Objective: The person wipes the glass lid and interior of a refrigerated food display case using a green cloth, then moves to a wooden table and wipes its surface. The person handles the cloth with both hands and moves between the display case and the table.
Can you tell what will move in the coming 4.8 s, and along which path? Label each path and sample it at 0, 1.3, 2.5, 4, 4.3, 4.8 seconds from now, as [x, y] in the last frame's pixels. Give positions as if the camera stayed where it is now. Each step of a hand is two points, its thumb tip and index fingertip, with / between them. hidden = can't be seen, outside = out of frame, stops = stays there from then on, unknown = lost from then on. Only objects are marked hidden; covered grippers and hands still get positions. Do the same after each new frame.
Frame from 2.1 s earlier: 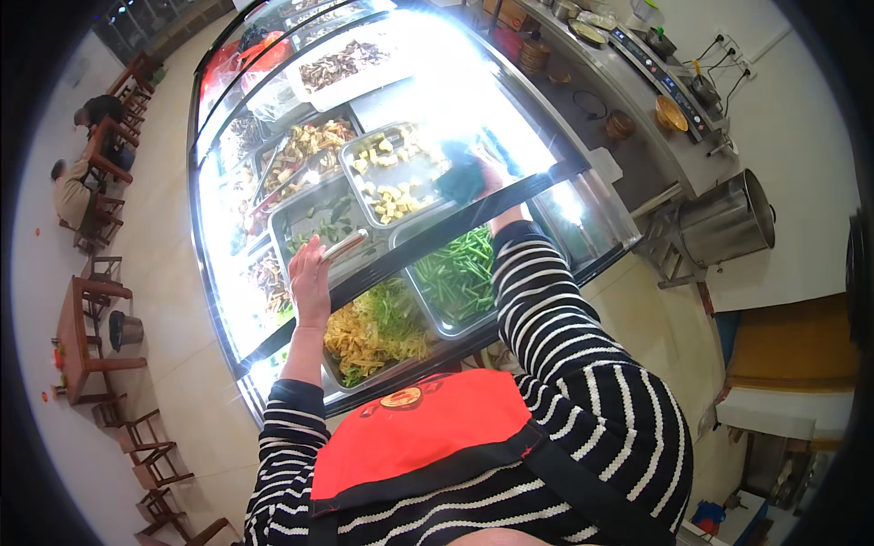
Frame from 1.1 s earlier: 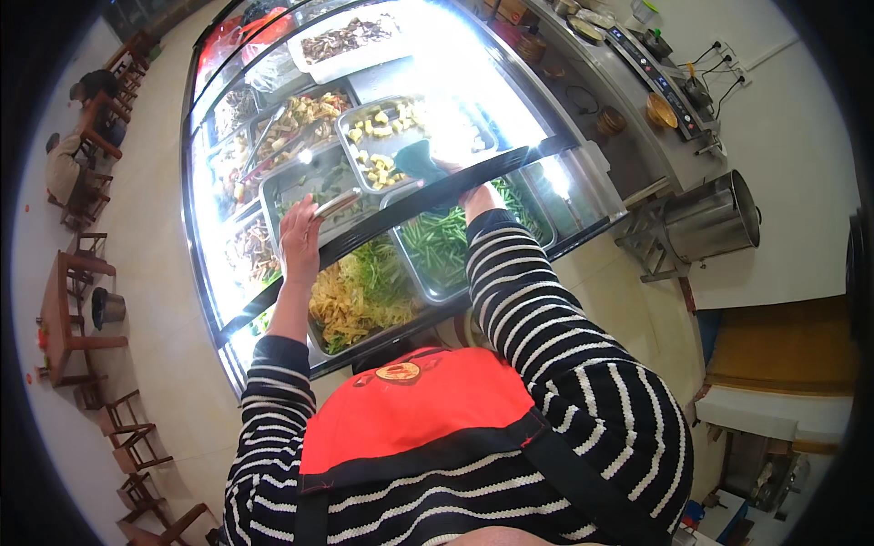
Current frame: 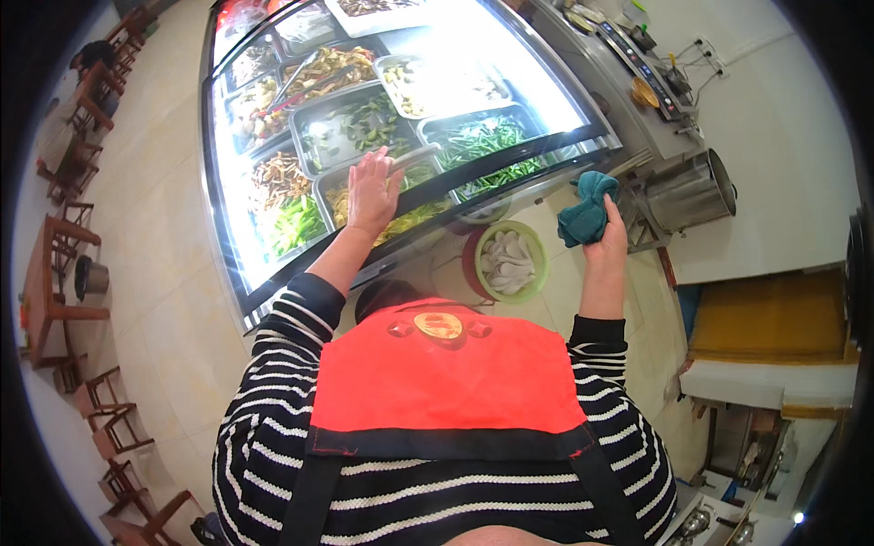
green cloth: [586, 210] [343, 210] [293, 220] [293, 212] [277, 180] [262, 181]
sliding glass lid with black frame: [389, 109] [354, 124] stops
left hand: [401, 173]/[391, 160] [312, 312]/[297, 295] [185, 382]/[187, 372] [247, 138]/[285, 106] stops
right hand: [608, 196]/[600, 187] [348, 220]/[329, 207] [304, 231]/[289, 212] [278, 213]/[291, 203] [265, 189]/[280, 181] [249, 199]/[255, 180]

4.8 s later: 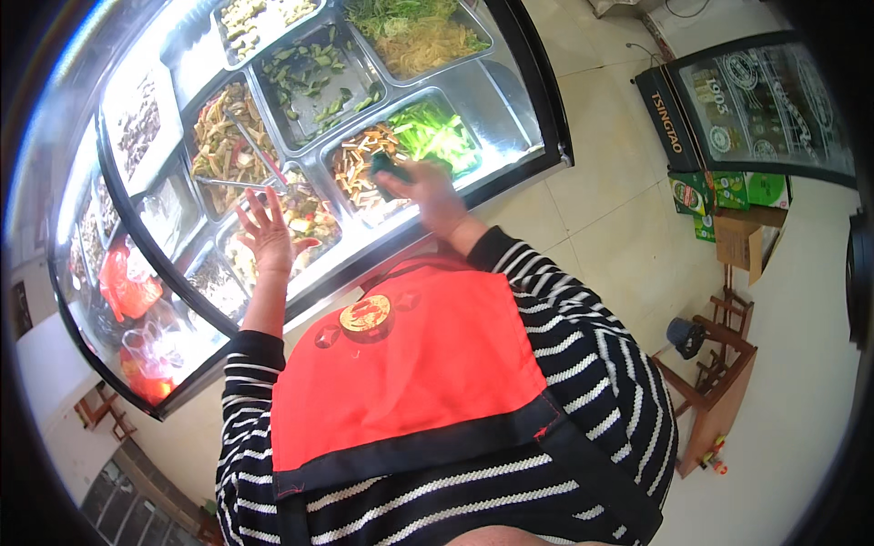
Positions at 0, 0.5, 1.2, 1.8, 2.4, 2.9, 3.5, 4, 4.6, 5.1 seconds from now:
green cloth: [388, 173] [345, 195] [265, 241] [206, 264] [209, 290] [359, 136] [369, 120] [312, 126] [284, 23] outside
left hand: [316, 244]/[266, 186] [318, 236]/[289, 182] [267, 296]/[225, 259] [261, 309]/[214, 282] [251, 311]/[207, 303] [253, 292]/[197, 255] [247, 298]/[192, 265] [252, 300]/[196, 265] [263, 297]/[204, 265] [264, 314]/[202, 282]
right hand: [410, 191]/[386, 183] [364, 209]/[342, 186] [286, 243]/[256, 253] [217, 255]/[200, 270] [228, 287]/[210, 297] [373, 158]/[346, 139] [376, 138]/[365, 116] [329, 143]/[296, 135] [291, 42]/[277, 24] outside

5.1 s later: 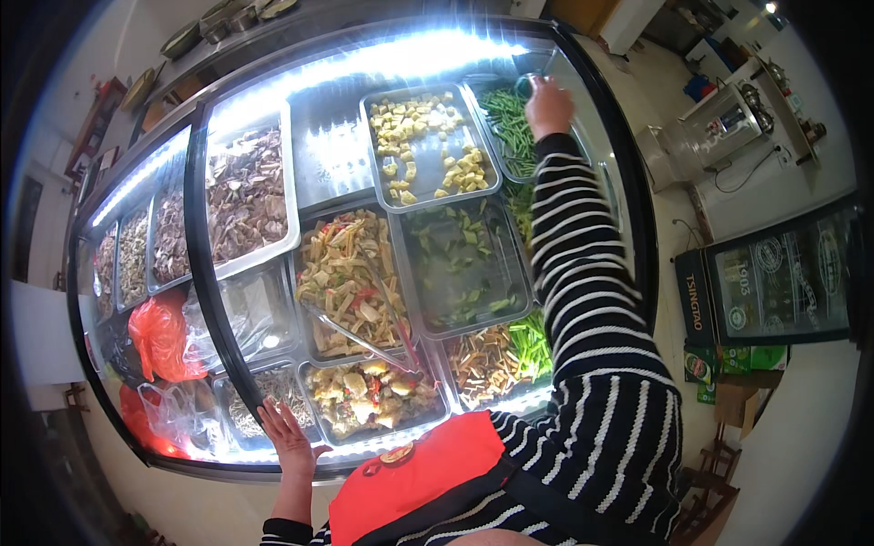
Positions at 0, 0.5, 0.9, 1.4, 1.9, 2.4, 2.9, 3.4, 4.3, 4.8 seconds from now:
green cloth: [529, 89] [387, 94] [478, 67] [333, 297] [483, 295] [310, 413] [265, 400] [248, 423] [167, 399] [173, 302]
left hand: [333, 450]/[276, 404] [328, 454]/[272, 410] [331, 455]/[276, 409] [327, 444]/[278, 398] [341, 418]/[293, 374] [323, 474]/[307, 457] [312, 490]/[298, 479] [277, 494]/[267, 483] [238, 507]/[226, 498] [180, 451]/[164, 433]
right hand: [538, 89]/[533, 79] [403, 100]/[383, 92] [465, 72]/[463, 63] [364, 315]/[332, 313] [494, 309]/[474, 282] [334, 421]/[302, 415] [280, 398]/[256, 402] [259, 421]/[245, 428] [177, 403]/[164, 401] [179, 310]/[167, 290]

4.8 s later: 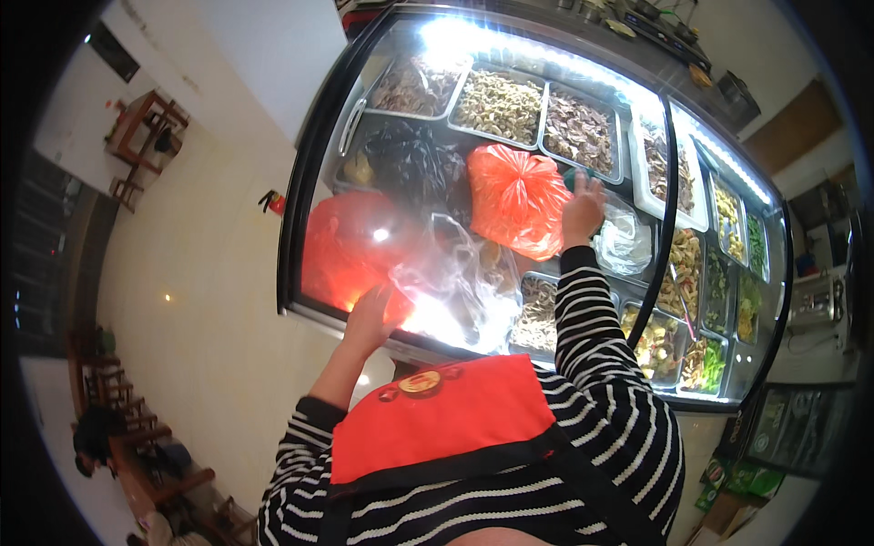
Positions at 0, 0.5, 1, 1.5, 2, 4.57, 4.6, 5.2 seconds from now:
green cloth: [576, 182] [561, 172] [448, 58] [613, 103] [421, 71] [438, 206] [419, 206] [449, 168]
left hand: [400, 319]/[390, 285] [374, 198]/[367, 139] [370, 206]/[364, 145] [364, 211]/[360, 146] unknown
right hand: [578, 192]/[581, 169] [560, 181]/[559, 155] [444, 63]/[444, 65] [611, 94]/[621, 99] [421, 86]/[407, 72] [441, 226]/[447, 203] [414, 221]/[410, 198] [447, 166]/[455, 142]

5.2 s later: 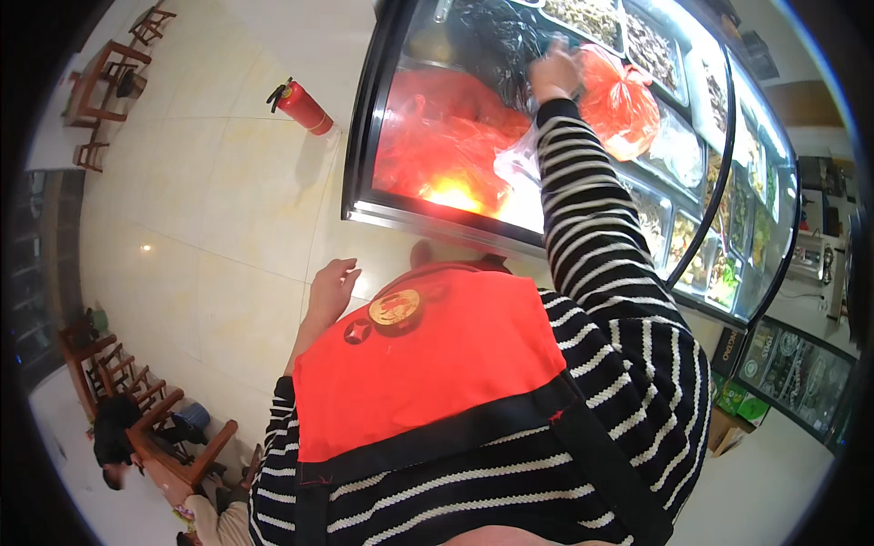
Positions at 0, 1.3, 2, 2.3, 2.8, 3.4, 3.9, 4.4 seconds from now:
green cloth: [549, 57] [650, 216] [655, 257] [656, 237] [553, 170] [542, 123] [484, 51] [635, 61]
left hand: [357, 270]/[355, 262] [439, 178]/[450, 132] [491, 200]/[517, 171] [491, 194]/[518, 174] [474, 201]/[512, 169] [448, 199]/[472, 151] [446, 199]/[472, 153] [448, 136]/[467, 90]
right hand: [547, 55]/[558, 33] [636, 223]/[646, 215] [645, 264]/[664, 256] [650, 249]/[669, 232] [559, 196]/[551, 168] [534, 153]/[534, 124] [489, 72]/[475, 48] [629, 67]/[636, 57]

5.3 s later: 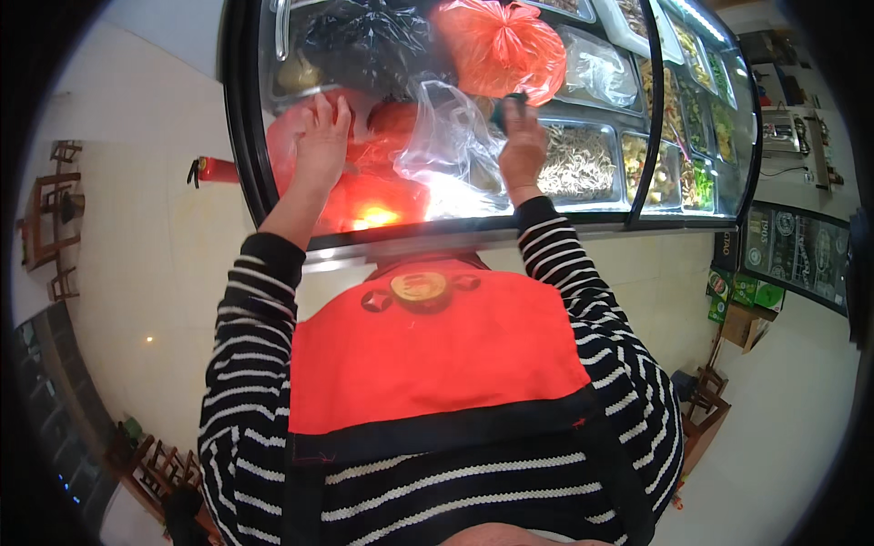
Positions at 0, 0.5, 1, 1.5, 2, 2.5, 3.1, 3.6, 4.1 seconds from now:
green cloth: [512, 112] [580, 182] [472, 206] [585, 228] [412, 245] [590, 233] [336, 253] [304, 263] [549, 228]
left hand: [347, 166]/[344, 98] [348, 168]/[345, 104] [406, 213]/[427, 160] [392, 214]/[405, 170] [372, 230]/[371, 194] [340, 221]/[332, 187] [300, 214]/[307, 189] [292, 232]/[294, 214] [369, 227]/[374, 205]
right hand: [512, 135]/[509, 102] [574, 197]/[588, 172] [475, 230]/[465, 216] [594, 236]/[584, 226] [424, 247]/[409, 239] [596, 226]/[589, 221] [346, 251]/[340, 252] [315, 259]/[308, 256] [559, 241]/[551, 222]

